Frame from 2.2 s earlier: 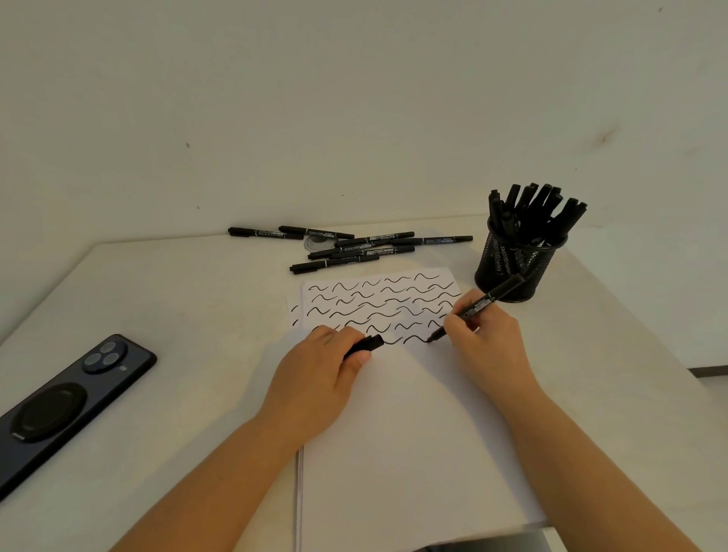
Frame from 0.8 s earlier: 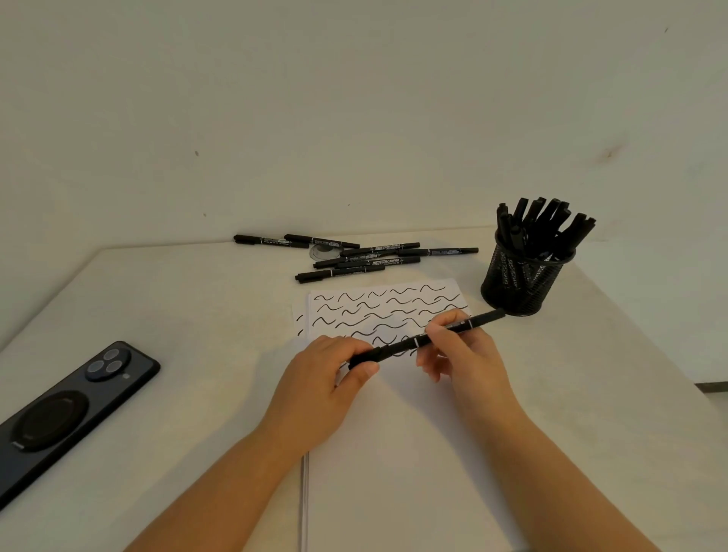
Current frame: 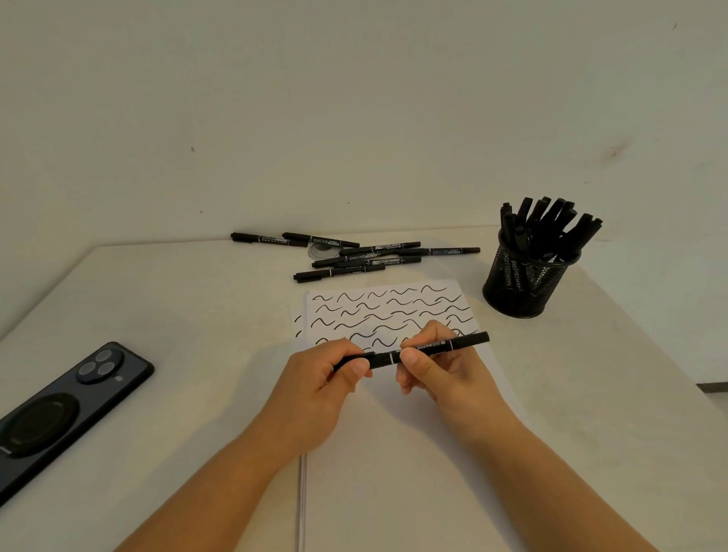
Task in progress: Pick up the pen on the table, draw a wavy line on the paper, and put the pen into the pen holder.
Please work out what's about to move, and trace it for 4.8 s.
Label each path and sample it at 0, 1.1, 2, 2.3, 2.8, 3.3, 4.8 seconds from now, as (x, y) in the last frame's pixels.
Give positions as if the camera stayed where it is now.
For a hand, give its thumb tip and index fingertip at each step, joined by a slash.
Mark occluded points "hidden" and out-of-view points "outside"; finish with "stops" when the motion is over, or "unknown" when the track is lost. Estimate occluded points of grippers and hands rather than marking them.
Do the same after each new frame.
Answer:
black marker pen: (414, 352) (380, 346) (579, 208) (558, 224) hidden hidden hidden
black marker pen: (339, 272) (339, 272) (343, 272) (342, 277) (375, 275) (429, 290) (526, 323)
left hand: (366, 359)/(378, 382) (360, 334)/(368, 333) (335, 271)/(333, 262) (332, 271)/(330, 267) (355, 280)/(353, 277) (406, 311)/(413, 311) (382, 349)/(392, 363)
right hand: (397, 352)/(406, 355) (377, 351)/(371, 333) (577, 207)/(590, 189) (555, 232)/(562, 182) (541, 252)/(540, 214) (504, 261)/(500, 245) (494, 322)/(494, 329)

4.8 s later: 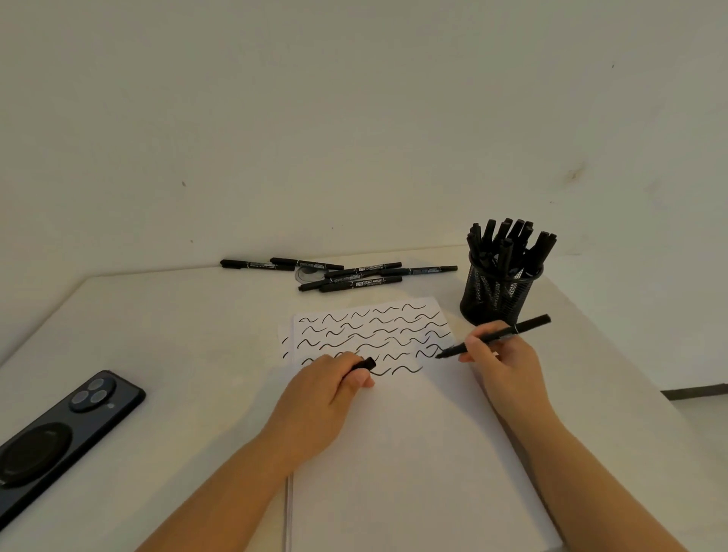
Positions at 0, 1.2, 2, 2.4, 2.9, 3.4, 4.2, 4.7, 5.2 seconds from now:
black marker pen: (495, 336) (465, 320) (412, 353) (405, 357) (407, 353) (377, 347) (513, 245) (536, 222) (536, 234)
left hand: (362, 366)/(373, 379) (365, 372)/(370, 363) (372, 379)/(378, 367) (368, 371)/(375, 381) (371, 370)/(385, 378) (338, 345)/(342, 351) (351, 288)/(353, 287) (351, 282)/(353, 275) (353, 281)/(351, 277)
right hand: (467, 336)/(466, 342) (448, 310)/(439, 320) (402, 345)/(408, 351) (389, 359)/(395, 365) (391, 354)/(397, 361) (401, 337)/(403, 346) (502, 235)/(505, 231) (529, 213)/(538, 206) (525, 239)/(546, 192)

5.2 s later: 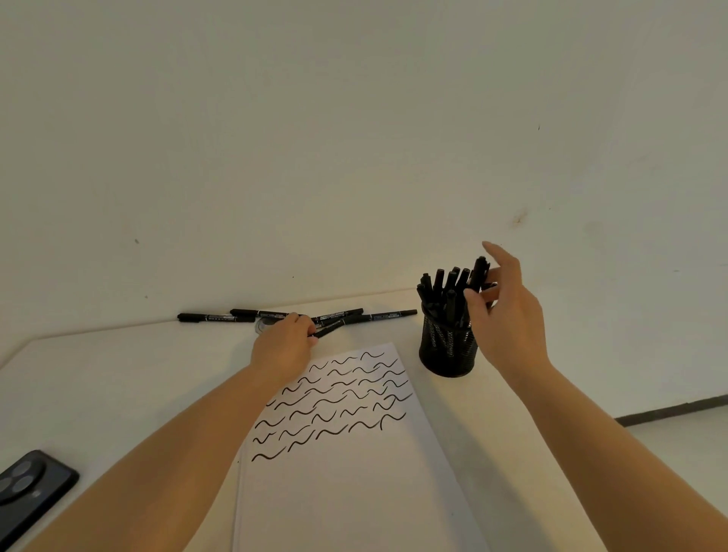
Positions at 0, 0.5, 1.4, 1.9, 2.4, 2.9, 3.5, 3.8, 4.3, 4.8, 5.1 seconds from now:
black marker pen: (322, 331) (346, 325) (312, 426) (388, 389) (305, 434) (335, 420) (342, 412) (319, 420) (305, 430) (305, 434) (293, 428)
left hand: (313, 331)/(311, 326) (328, 337)/(330, 332) (276, 466)/(289, 470) (213, 443)/(220, 434) (244, 425)/(259, 432) (242, 428)/(260, 433) (258, 442)/(267, 436) (262, 445)/(273, 438) (255, 450)/(269, 444) (256, 452)/(268, 458) (242, 435)/(255, 437)
right hand: (470, 290)/(483, 246) (473, 316)/(477, 279) (318, 408)/(295, 422) (377, 373)/(358, 393) (280, 447)/(271, 451) (309, 431)/(303, 437) (320, 411)/(317, 416) (301, 420)/(297, 425) (281, 436)/(277, 438) (276, 446)/(278, 443) (292, 423)/(288, 428)

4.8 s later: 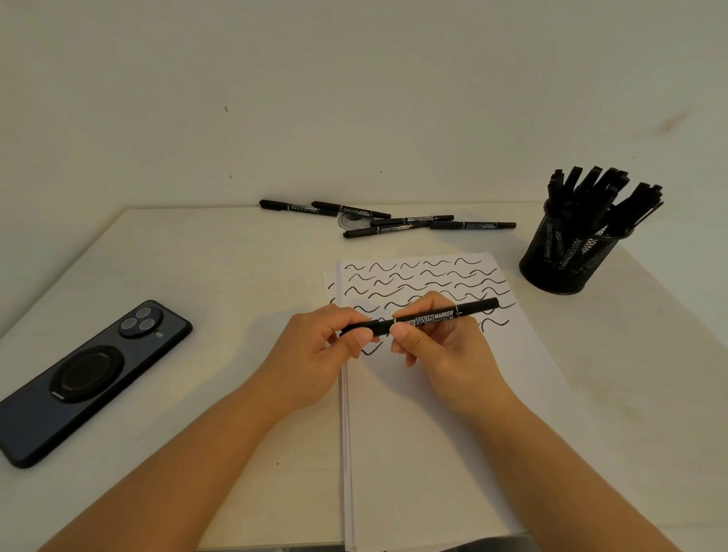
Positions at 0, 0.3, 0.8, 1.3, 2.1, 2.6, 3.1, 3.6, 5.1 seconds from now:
black marker pen: (421, 318) (408, 310) (433, 279) (619, 163) (608, 178) hidden hidden hidden hidden
black marker pen: (386, 229) (386, 229) (386, 229) (390, 228) (389, 228) (442, 229) (477, 282) (440, 320) (473, 302)
left hand: (368, 327)/(382, 333) (355, 309)/(368, 312) (430, 266)/(433, 260) (382, 229)/(376, 215) (376, 221)/(372, 222) (412, 240)/(419, 244) (432, 314)/(454, 319) (387, 353)/(390, 352) (371, 325)/(377, 316)
right hand: (388, 325)/(394, 321) (406, 306)/(408, 306) (419, 290)/(418, 278) (612, 150)/(665, 104) (591, 183)/(627, 126) (570, 218)/(588, 175) (452, 282)/(434, 293) (428, 304)/(409, 329) (439, 303)/(437, 304)

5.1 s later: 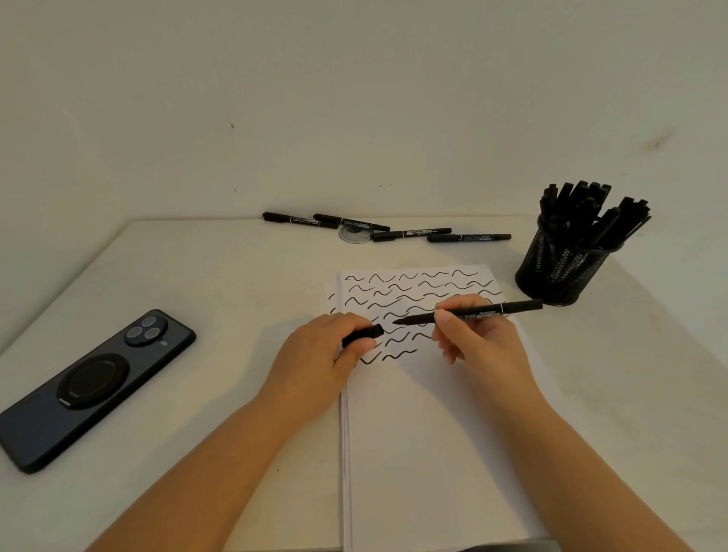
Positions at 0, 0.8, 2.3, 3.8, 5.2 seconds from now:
black marker pen: (469, 313) (430, 331) (501, 273) (616, 201) hidden
black marker pen: (470, 238) (470, 238) (470, 238) (465, 232) (462, 286)
left hand: (370, 335)/(377, 326) (380, 332)/(378, 349) (500, 242)/(484, 247) (452, 236)/(444, 231) (424, 330)/(442, 344)
right hand: (436, 314)/(434, 315) (406, 337)/(411, 332) (475, 277)/(480, 275) (599, 203)/(616, 161) (446, 277)/(427, 301)

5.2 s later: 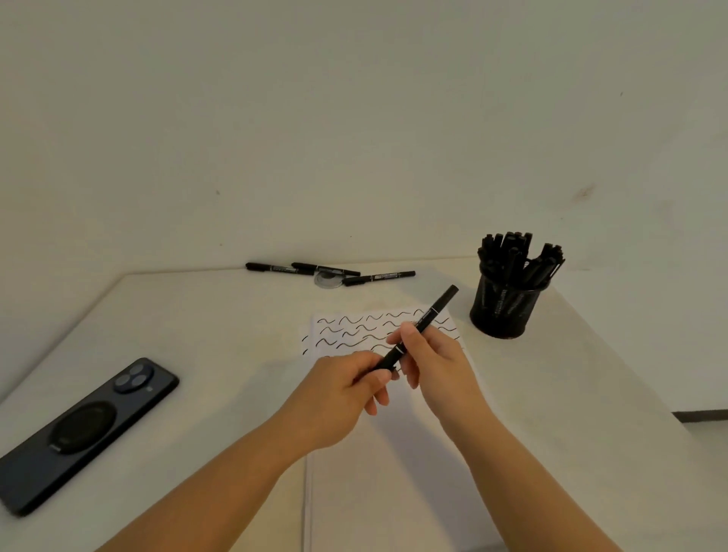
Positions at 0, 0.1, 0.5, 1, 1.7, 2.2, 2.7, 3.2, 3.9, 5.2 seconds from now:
black marker pen: (416, 328) (412, 337) (495, 324) (430, 357) (459, 346) (422, 360) (409, 366) (409, 370) (375, 358) (533, 230)
left hand: (386, 368)/(401, 380) (380, 376)/(392, 390) (323, 376)/(324, 382) (341, 352)/(349, 359) (360, 367)/(367, 360) (368, 376)/(375, 368) (372, 374)/(375, 387) (369, 378)/(368, 400) (339, 351)/(340, 357) (368, 278)/(367, 268)
right hand: (403, 321)/(387, 342) (396, 328)/(384, 356) (460, 315)/(462, 334) (401, 361)/(401, 365) (430, 341)/(428, 346) (421, 347)/(414, 355) (398, 368)/(400, 367) (388, 375)/(400, 376) (409, 358)/(407, 363) (530, 217)/(547, 209)

